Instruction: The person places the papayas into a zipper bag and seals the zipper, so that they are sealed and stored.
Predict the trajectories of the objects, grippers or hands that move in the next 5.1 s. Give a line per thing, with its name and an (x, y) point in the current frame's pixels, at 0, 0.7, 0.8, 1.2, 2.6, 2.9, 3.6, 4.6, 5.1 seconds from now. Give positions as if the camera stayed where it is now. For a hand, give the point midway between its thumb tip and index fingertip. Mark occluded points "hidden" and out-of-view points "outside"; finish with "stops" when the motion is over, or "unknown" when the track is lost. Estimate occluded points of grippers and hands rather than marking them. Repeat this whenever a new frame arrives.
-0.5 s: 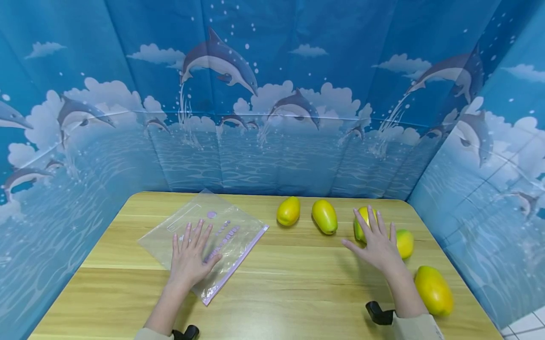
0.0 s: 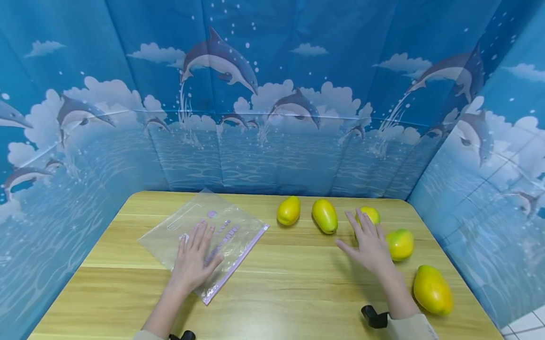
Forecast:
left hand: (227, 242) (236, 257) (237, 258) (240, 264) (239, 265) (239, 266) (241, 271) (241, 275) (237, 276)
right hand: (349, 226) (310, 243) (306, 245) (288, 251) (260, 259) (259, 258) unknown

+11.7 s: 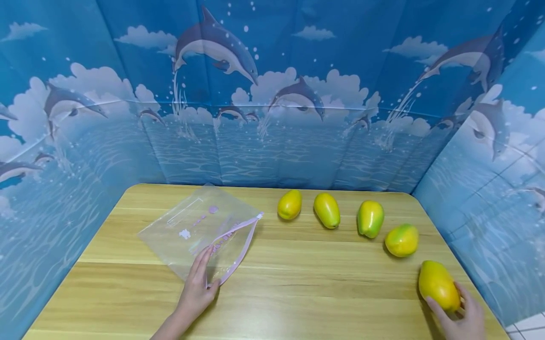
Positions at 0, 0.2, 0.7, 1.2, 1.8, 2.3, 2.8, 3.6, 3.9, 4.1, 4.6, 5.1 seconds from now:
yellow papaya: (439, 285) (438, 284) (438, 283) (441, 280) (389, 254) (331, 247) (288, 249) (250, 245) (245, 246) (242, 245) (240, 244) (238, 239)
right hand: (454, 290) (455, 289) (454, 286) (458, 282) (405, 258) (346, 250) (303, 251) (263, 247) (256, 246) stops

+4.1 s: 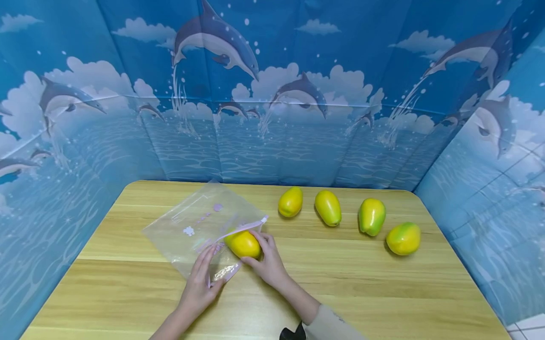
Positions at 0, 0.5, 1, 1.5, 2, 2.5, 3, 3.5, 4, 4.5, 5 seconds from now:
yellow papaya: (243, 244) (241, 242) (239, 237) (237, 234) (233, 231) stops
right hand: (254, 244) (256, 242) (256, 240) (255, 236) (253, 234) (249, 235) (254, 236) (292, 231) (354, 226) (403, 233) (418, 237)

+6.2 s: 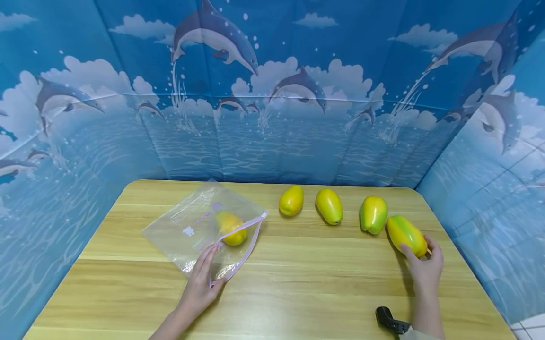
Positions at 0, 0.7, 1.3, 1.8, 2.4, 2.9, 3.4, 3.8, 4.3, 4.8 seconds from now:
yellow-green papaya: (407, 236) (412, 235) (386, 220) (341, 222) (302, 234) (278, 242) (261, 249) (257, 247) (251, 242) (246, 239)
right hand: (425, 238) (428, 238) (404, 227) (359, 228) (320, 238) (295, 246) (279, 251) (273, 249) (265, 244) (259, 241)

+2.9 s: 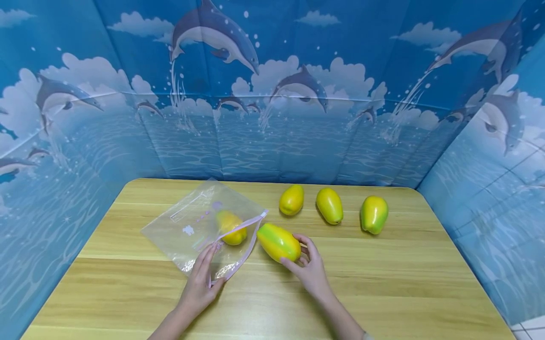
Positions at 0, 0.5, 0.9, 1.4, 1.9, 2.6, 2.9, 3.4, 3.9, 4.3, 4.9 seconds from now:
yellow-green papaya: (278, 243) (262, 250) (258, 248) (251, 243) (247, 240) (242, 237) (240, 235) (236, 232) (232, 228) (229, 226) (225, 222)
right hand: (296, 247) (279, 252) (273, 249) (265, 244) (259, 242) (254, 238) (254, 236) (254, 236) (251, 233) (249, 232) (245, 230)

